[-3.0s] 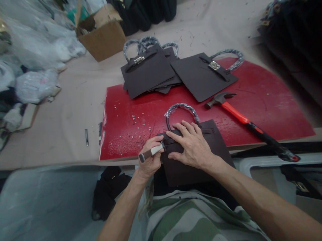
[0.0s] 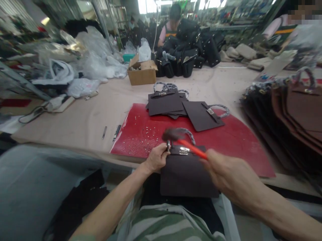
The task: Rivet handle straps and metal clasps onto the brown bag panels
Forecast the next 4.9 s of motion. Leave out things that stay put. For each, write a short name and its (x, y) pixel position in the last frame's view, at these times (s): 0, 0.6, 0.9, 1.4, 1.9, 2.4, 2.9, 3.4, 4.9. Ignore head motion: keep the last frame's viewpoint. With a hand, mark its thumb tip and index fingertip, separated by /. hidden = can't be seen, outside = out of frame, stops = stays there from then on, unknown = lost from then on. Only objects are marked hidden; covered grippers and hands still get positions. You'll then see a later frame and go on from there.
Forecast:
brown bag panel with handle and clasp straps: (187, 173) (189, 174) (189, 175) (189, 175) (191, 175) (192, 175) (195, 177) (197, 178) (199, 178)
claw hammer with orange and black handle: (201, 155) (234, 154) (240, 162) stops
metal punch with pale wide blade: (169, 146) (165, 148) (160, 147) (187, 147) (188, 148) (188, 152) (193, 160) (196, 166) (195, 161)
left hand: (167, 151)/(171, 150) (166, 151)/(169, 150) (165, 150)/(166, 148) (192, 151)/(194, 150) (194, 153)/(196, 152) (196, 157)/(197, 155) (200, 162)/(202, 159) (202, 165)/(205, 162) (199, 161)/(204, 160)
right hand: (215, 156)/(220, 164) (220, 154)/(222, 149) (188, 165)/(195, 146) (200, 165)/(202, 152) (198, 171)/(201, 153) stops

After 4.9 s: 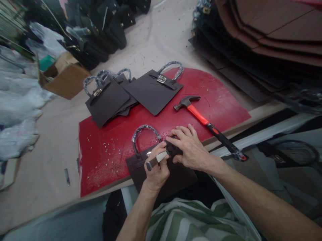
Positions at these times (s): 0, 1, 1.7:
brown bag panel with handle and clasp straps: (171, 173) (167, 186) (169, 187)
claw hammer with orange and black handle: (208, 125) (220, 138) (242, 169)
metal punch with pale wide blade: (157, 159) (167, 146) (170, 146)
left hand: (164, 154)/(167, 151) (168, 150)/(171, 148) (172, 154)/(175, 150)
right hand: (174, 157)/(167, 141) (208, 128)/(213, 135) (235, 176)/(241, 183)

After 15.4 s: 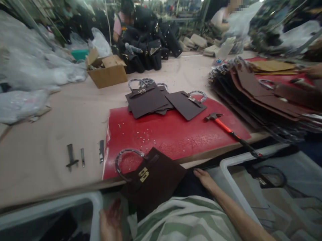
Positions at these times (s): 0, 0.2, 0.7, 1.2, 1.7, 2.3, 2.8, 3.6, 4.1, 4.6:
brown bag panel with handle and clasp straps: (153, 179) (156, 180) (172, 173) (173, 171) (177, 170) (176, 172) stops
flat dark steel punch: (101, 151) (101, 151) (101, 151) (101, 151) (101, 151) (101, 151) (101, 151) (101, 151) (101, 151) (94, 156)
left hand: (101, 208)/(118, 199) (128, 194)/(131, 186) (152, 168)/(144, 165) (159, 160)/(158, 155) (153, 164)/(148, 148) (155, 160)/(156, 158) (150, 154)/(149, 152) (145, 152)/(146, 147) (104, 152)/(98, 159) (97, 157)/(95, 159)
right hand: (190, 167)/(189, 168) (187, 169)/(184, 167) (191, 164)/(186, 165) (191, 165)/(189, 167) (182, 152)/(181, 145) (182, 149)/(181, 148) (183, 142)/(185, 147) (177, 147)/(175, 139) stops

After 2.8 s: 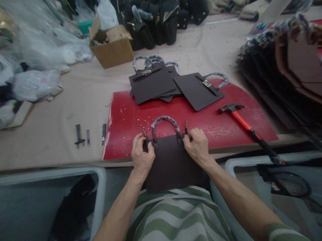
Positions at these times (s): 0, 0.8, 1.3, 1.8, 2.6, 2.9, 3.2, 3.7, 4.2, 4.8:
brown bag panel with handle and clasp straps: (172, 163) (172, 163) (173, 162) (172, 163) (172, 163) (172, 166) (170, 167) (170, 167) (169, 167) (170, 170)
flat dark steel punch: (104, 134) (104, 134) (104, 134) (99, 136) (148, 137) (152, 144) (152, 146) (154, 147) (154, 146) (158, 147)
left hand: (149, 143)/(148, 141) (143, 140)/(145, 135) (107, 134)/(102, 140) (102, 138)/(100, 139) (155, 141)/(152, 136) (156, 146)/(155, 142) (156, 148)/(154, 144) (158, 149)/(158, 146) (159, 148)/(160, 146) (161, 149)/(163, 146)
right hand: (188, 135)/(188, 141) (179, 140)/(178, 130) (178, 140)/(177, 131) (178, 141)/(178, 131) (178, 143)/(178, 132) (167, 154)/(168, 136) (167, 153)/(167, 137) (167, 154)/(168, 139) stops

